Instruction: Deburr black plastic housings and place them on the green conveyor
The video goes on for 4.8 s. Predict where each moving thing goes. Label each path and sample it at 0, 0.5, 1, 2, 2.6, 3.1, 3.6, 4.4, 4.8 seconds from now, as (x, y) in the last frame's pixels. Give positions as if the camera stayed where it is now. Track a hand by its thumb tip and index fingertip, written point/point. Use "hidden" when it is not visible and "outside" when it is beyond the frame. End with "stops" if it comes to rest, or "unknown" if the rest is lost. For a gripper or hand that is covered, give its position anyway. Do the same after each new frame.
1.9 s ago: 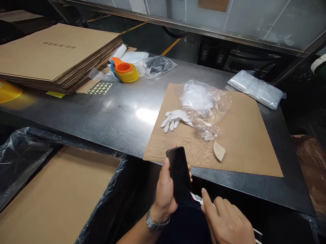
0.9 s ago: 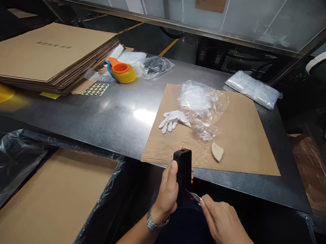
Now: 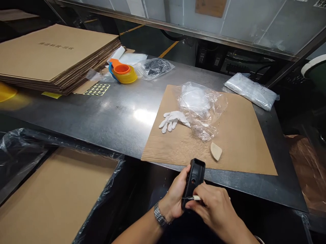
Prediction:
black plastic housing: (194, 183) (197, 202) (199, 201) hidden (198, 197) (201, 200) (199, 198) (192, 188) (190, 194)
metal utility knife: (204, 201) (217, 173) (223, 171) (215, 182) (214, 186) (222, 183) (223, 180) (219, 189) (220, 190)
left hand: (192, 165)/(202, 179) (196, 174)/(209, 195) (197, 175)/(210, 197) unknown
right hand: (186, 201)/(197, 206) (205, 172)/(202, 168) (213, 165)/(214, 177) (206, 177)/(206, 174) (203, 189)/(203, 183) (209, 181)/(209, 172) (214, 176)/(209, 169) (219, 193)/(210, 178) (212, 190)/(209, 172)

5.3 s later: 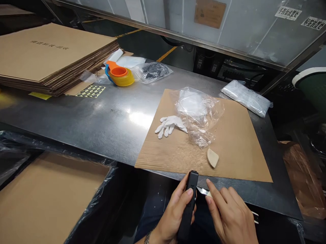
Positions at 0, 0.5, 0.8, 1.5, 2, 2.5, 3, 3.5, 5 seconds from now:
right hand: (209, 199)/(207, 179) (208, 198)/(206, 180) (212, 194)/(211, 175) (209, 199)/(207, 181) (208, 198)/(206, 180) (210, 195)/(208, 177) (211, 195)/(208, 178) (210, 193)/(208, 176) (197, 188)/(200, 196)

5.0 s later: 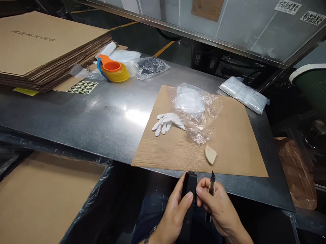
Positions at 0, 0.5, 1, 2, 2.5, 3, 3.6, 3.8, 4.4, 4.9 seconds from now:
black plastic housing: hidden (189, 205) (188, 204) (187, 205) (187, 205) (187, 205) (186, 206) (184, 205) (196, 177) (200, 181)
metal utility knife: (210, 195) (207, 196) (206, 193) (213, 196) (214, 196) (214, 197) (220, 181) (231, 165) stops
right hand: (195, 185)/(197, 193) (194, 188)/(198, 194) (194, 179)/(196, 190) (206, 195)/(204, 191) (207, 196)/(204, 190) (207, 196)/(204, 190) (213, 175)/(211, 177) (222, 158)/(221, 161) (201, 188)/(202, 174) (210, 190)/(208, 178)

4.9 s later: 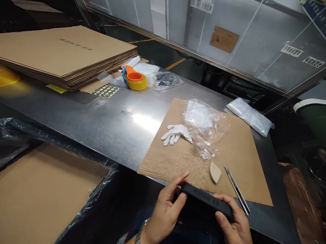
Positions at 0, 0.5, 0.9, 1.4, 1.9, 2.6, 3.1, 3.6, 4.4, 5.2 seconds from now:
black plastic housing: (207, 201) (204, 212) (207, 214) (208, 216) (209, 218) (211, 224) (211, 227) (208, 230) (200, 202) (199, 202)
left hand: (185, 192)/(188, 175) (182, 210)/(189, 207) (184, 214)/(181, 210) (186, 215)/(184, 212) (187, 218)/(184, 215) (190, 212)/(200, 218) (190, 220)/(200, 220) (199, 213)/(194, 235) (187, 191)/(186, 210) (180, 214)/(186, 204)
right hand: (217, 213)/(214, 199) (220, 224)/(214, 207) (221, 225)/(213, 210) (223, 226)/(214, 211) (226, 227)/(216, 213) (226, 236)/(217, 217) (223, 241)/(218, 219) (219, 240)/(212, 223) (211, 196)/(207, 191) (211, 190)/(205, 187)

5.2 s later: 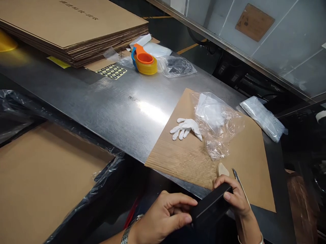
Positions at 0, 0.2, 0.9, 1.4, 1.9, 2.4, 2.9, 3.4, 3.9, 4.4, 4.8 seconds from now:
black plastic housing: (211, 207) (211, 207) (213, 210) (213, 209) (213, 210) (213, 214) (214, 220) (216, 207) (217, 210) (212, 196) (214, 189)
left hand: (194, 219)/(198, 207) (194, 221)/(195, 211) (196, 222)/(196, 214) (196, 221)/(193, 212) (195, 218)/(192, 225) (197, 206)/(205, 218) (196, 229)/outside (198, 210)/(202, 203) (197, 201)/(201, 196) (204, 208)/(200, 210) unknown
right hand: (224, 196)/(215, 190) (223, 197)/(215, 191) (224, 199)/(217, 193) (224, 198)/(217, 192) (225, 199)/(217, 193) (228, 206)/(218, 196) (225, 209)/(217, 201) (230, 213)/(221, 198) (229, 221)/(226, 206) (219, 190)/(217, 179) (221, 130)/(220, 132)

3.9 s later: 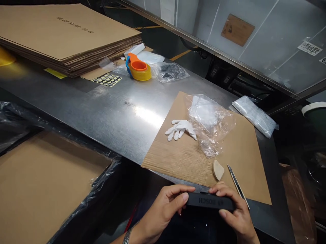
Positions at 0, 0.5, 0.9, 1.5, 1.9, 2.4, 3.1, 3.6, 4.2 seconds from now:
black plastic housing: (210, 201) (206, 190) (207, 183) (208, 174) stops
small clear plastic bag: hidden hidden (212, 129) (213, 139) (199, 157) (202, 166) (200, 165) (202, 176) (190, 170)
left hand: (190, 194)/(195, 191) (197, 201)/(195, 205) unknown
right hand: (222, 211)/(218, 197) (213, 184)/(211, 175) (213, 128)/(213, 131) (215, 142)/(214, 148) (216, 164)/(216, 153) (219, 165)/(220, 175) (208, 180)/(197, 173) (203, 176)/(201, 184) (192, 175)/(186, 179)

